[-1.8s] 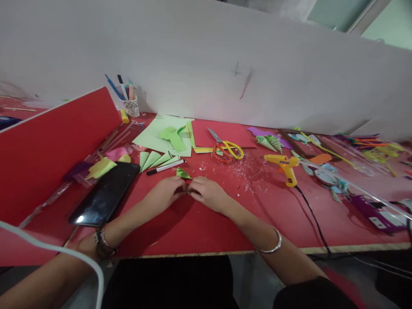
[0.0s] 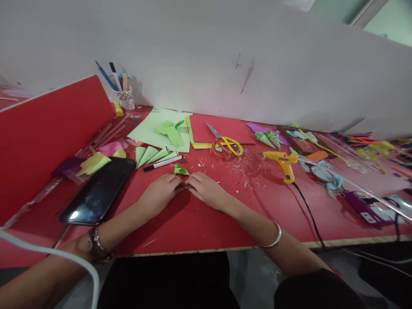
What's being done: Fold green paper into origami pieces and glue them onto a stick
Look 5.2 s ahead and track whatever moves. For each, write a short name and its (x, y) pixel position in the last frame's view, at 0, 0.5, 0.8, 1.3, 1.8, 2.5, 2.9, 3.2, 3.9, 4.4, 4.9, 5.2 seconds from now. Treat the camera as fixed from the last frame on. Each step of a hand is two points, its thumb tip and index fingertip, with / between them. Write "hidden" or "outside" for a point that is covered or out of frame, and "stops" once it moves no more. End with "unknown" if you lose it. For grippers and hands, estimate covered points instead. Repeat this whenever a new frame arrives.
green pleated paper piece: (183, 187) (184, 186) (184, 185) (180, 190) (176, 195) (181, 194) (182, 186) (179, 182) (186, 192) (186, 191) (186, 186) (186, 187)
left hand: (181, 187)/(182, 187) (181, 187)/(182, 186) (181, 187)/(180, 187) (178, 191)/(174, 194) (179, 192)/(173, 197) (185, 192)/(177, 192) (184, 189)/(176, 197) (183, 181)/(171, 193) (183, 196)/(183, 196) (184, 191)/(183, 193) stops
right hand: (187, 188)/(185, 187) (188, 186)/(187, 186) (187, 187)/(187, 185) (190, 189)/(189, 190) (190, 190)/(188, 189) (190, 192)/(193, 199) (191, 192)/(194, 207) (189, 190)/(186, 188) (192, 194)/(190, 193) (189, 192)/(189, 193) (191, 190)/(192, 191) (190, 190)/(192, 190)

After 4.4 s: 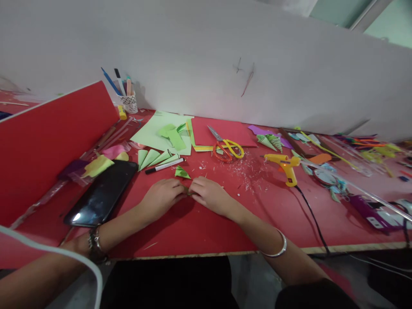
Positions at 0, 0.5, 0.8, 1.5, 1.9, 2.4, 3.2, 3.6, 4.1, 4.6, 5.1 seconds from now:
thin wooden stick: hidden hidden hidden hidden hidden hidden (219, 185) (221, 187) (224, 190) (227, 193) (224, 183)
left hand: (185, 194)/(184, 195) (184, 195)/(184, 195) (185, 193)/(184, 195) (183, 191)/(183, 193) (183, 189)/(184, 190) (180, 191)/(181, 192) (182, 192)/(182, 192) (182, 189)/(186, 191) (187, 192)/(184, 194) (188, 199)/(180, 199) (189, 197)/(175, 199)
right hand: (190, 195)/(190, 196) (192, 193)/(193, 194) (192, 193)/(193, 193) (192, 191)/(194, 193) (190, 193)/(194, 194) (191, 193)/(192, 191) (191, 191)/(192, 192) (193, 191)/(191, 191) (191, 193)/(191, 193) (193, 195)/(193, 198) (196, 192)/(189, 186)

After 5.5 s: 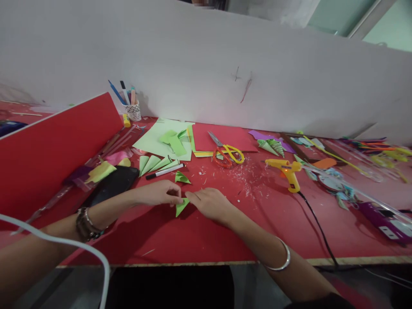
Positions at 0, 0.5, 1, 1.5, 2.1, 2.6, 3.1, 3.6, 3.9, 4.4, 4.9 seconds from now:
green pleated paper piece: (182, 206) (187, 207) (187, 204) (185, 192) (184, 192) (184, 195) (188, 192) (188, 194) (188, 198) (187, 202) (189, 201)
left hand: (186, 202)/(177, 206) (185, 208)/(181, 204) (181, 211)/(184, 213) (186, 196)/(177, 210) (188, 193)/(186, 209) (187, 196)/(181, 210) (187, 191)/(182, 206) (187, 192)/(185, 206) (187, 196)/(186, 205) (188, 203)/(186, 205) (190, 198)/(185, 205)
right hand: (194, 201)/(188, 197) (194, 209)/(200, 217) (193, 209)/(200, 220) (191, 202)/(188, 196) (195, 201)/(190, 198) (194, 203)/(192, 204) (192, 201)/(198, 199) (192, 201)/(196, 204) (192, 203)/(198, 212) (193, 203)/(198, 213) (192, 204)/(197, 204)

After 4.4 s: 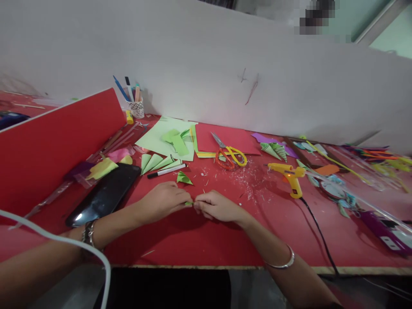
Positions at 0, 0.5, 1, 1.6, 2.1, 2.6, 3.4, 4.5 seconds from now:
green pleated paper piece: (189, 203) (191, 202) (191, 201) (192, 200) (193, 205) (194, 200) (192, 197) (183, 192)
thin wooden stick: hidden hidden hidden hidden hidden hidden (203, 185) (187, 167)
left hand: (190, 204)/(188, 206) (192, 199)/(186, 206) (190, 204)/(187, 206) (186, 198)/(181, 201) (186, 199)/(180, 203) (185, 196)/(178, 200) (200, 207)/(201, 198) (184, 199)/(195, 173)
right hand: (195, 204)/(199, 215) (193, 205)/(198, 205) (196, 205)/(204, 216) (195, 203)/(199, 206) (196, 207)/(204, 219) (200, 205)/(200, 204) (216, 169)/(212, 177) (203, 178)/(197, 173)

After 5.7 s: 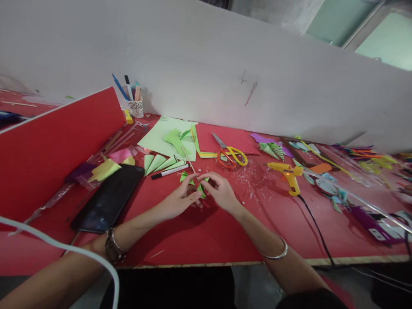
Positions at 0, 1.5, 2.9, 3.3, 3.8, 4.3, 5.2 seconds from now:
green pleated paper piece: (202, 188) (200, 182) (197, 178) (203, 186) (202, 191) (199, 182) (216, 169)
green pleated paper piece: (185, 178) (185, 178) (185, 178) (185, 178) (185, 178) (185, 178) (194, 183)
left hand: (204, 191)/(202, 177) (196, 186)/(200, 186) (189, 174)/(182, 190) (196, 179)/(187, 194) (195, 181)/(187, 195) (182, 169)/(185, 172) (191, 192)/(197, 175)
right hand: (203, 182)/(198, 181) (208, 179)/(208, 183) (221, 168)/(216, 177) (207, 180)/(202, 173) (205, 185)/(203, 182) (208, 178)/(209, 178) (204, 184)/(201, 178)

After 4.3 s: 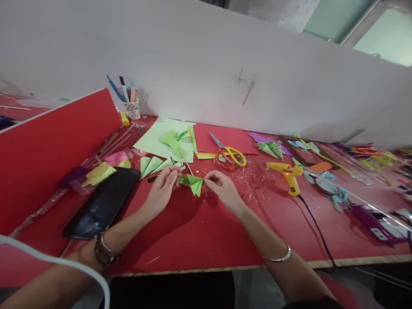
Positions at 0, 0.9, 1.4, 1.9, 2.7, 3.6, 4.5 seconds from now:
green pleated paper piece: (196, 185) (213, 171) stops
green pleated paper piece: (184, 181) (192, 185) (201, 183) (200, 188) (203, 189) (191, 187) (190, 188)
left hand: (178, 172)/(182, 174) (188, 195)/(195, 177) (190, 198)/(201, 187) (189, 194)/(197, 190) (184, 178)/(188, 178) (194, 187)/(193, 186) (195, 193)/(193, 187)
right hand: (206, 181)/(206, 181) (202, 187)/(198, 180) (204, 181)/(200, 174) (201, 187)/(198, 181) (206, 184)/(202, 178) (200, 188)/(198, 181) (199, 188)/(200, 188)

